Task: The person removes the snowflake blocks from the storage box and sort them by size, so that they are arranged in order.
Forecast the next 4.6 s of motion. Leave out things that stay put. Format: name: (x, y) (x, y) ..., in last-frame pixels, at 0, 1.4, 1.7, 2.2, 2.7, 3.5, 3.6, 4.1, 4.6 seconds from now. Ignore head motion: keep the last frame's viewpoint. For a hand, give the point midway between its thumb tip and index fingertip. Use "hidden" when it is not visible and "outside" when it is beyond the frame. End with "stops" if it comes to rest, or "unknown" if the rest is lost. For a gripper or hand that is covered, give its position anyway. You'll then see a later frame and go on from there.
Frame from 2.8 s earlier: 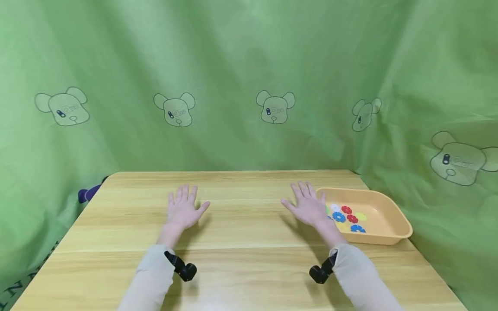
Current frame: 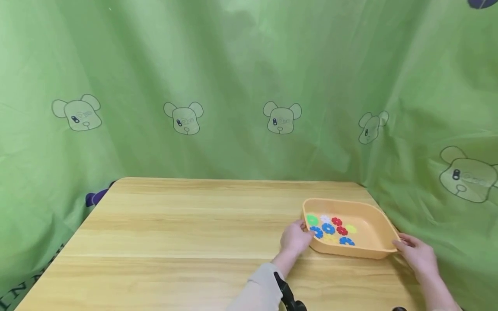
orange plastic storage box: (349, 228) (295, 222) (281, 224) (259, 227) (243, 231) (231, 232) stops
large blue snowflake block: (347, 242) (294, 236) (281, 237) (261, 241) (244, 247) (234, 247) stops
large yellow snowflake block: (331, 239) (279, 234) (266, 236) (245, 240) (229, 245) (218, 246) stops
large blue snowflake block: (316, 232) (266, 228) (253, 230) (232, 234) (216, 238) (205, 239) stops
large green snowflake block: (312, 220) (265, 216) (251, 217) (232, 222) (217, 225) (207, 226) stops
left hand: (322, 225) (267, 220) (252, 223) (230, 227) (212, 231) (200, 232) (201, 232) (200, 229) (204, 227)
right hand: (408, 236) (345, 227) (331, 227) (312, 231) (293, 235) (282, 234) (282, 234) (286, 225) (268, 215)

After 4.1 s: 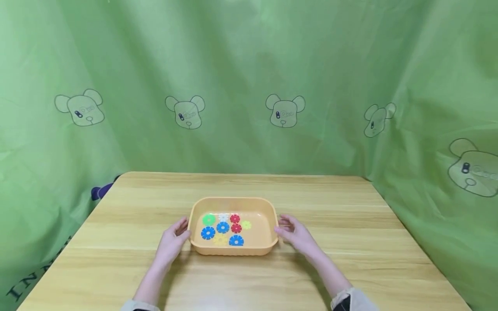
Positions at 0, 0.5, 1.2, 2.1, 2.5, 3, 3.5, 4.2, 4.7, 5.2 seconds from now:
large blue snowflake block: (237, 241) (237, 241) (237, 241) (237, 240) (239, 236) (249, 219) (277, 206) (291, 222) (289, 226) (288, 228)
right hand: (288, 220) (271, 210) (247, 234) (250, 237) (252, 229) (263, 214) (292, 203) (305, 217) (303, 221) (303, 222)

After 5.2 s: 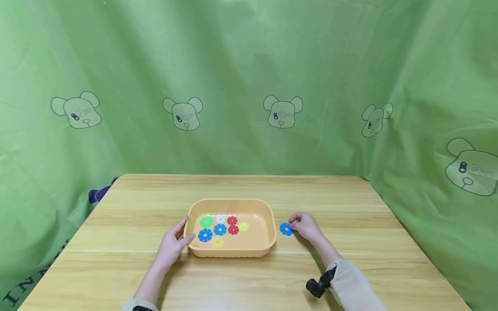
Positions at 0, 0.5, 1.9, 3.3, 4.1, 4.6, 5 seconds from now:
large yellow snowflake block: (218, 242) (218, 242) (218, 242) (219, 240) (232, 225) (257, 207) (282, 205)
right hand: (302, 223) (303, 217) (238, 212) (231, 239) (247, 220) (273, 202) (297, 201)

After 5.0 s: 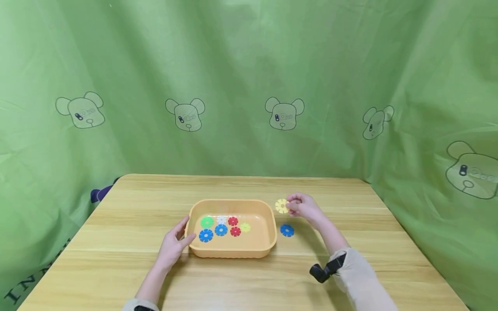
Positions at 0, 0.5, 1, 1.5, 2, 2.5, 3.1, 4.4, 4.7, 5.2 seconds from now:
large yellow snowflake block: (282, 206) (300, 225) (301, 229) stops
right hand: (298, 202) (314, 220) (316, 226) (316, 226) (316, 218) (295, 203) (254, 205) (219, 231) stops

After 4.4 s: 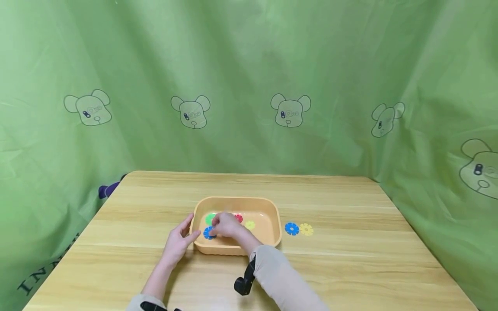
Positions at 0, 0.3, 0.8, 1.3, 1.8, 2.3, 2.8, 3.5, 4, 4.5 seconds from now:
large blue snowflake block: (210, 233) (210, 232) (211, 231) (214, 228) (229, 217) (255, 205) (284, 201) (318, 219) (322, 229) (321, 229)
right hand: (223, 229) (223, 232) (226, 230) (228, 223) (245, 213) (271, 202) (300, 198) (333, 215) (336, 224) (335, 224)

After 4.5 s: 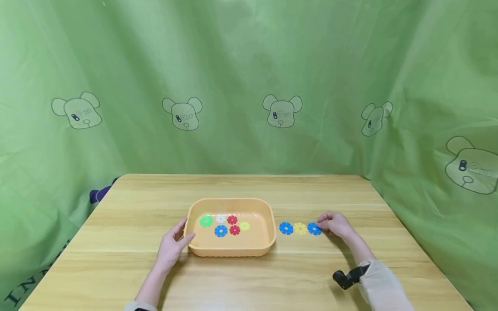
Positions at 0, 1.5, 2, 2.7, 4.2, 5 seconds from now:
large green snowflake block: (206, 221) (206, 221) (206, 221) (206, 221) (206, 229) (231, 216)
right hand: (329, 223) (254, 197) (228, 204) (219, 213) (219, 224) (246, 210)

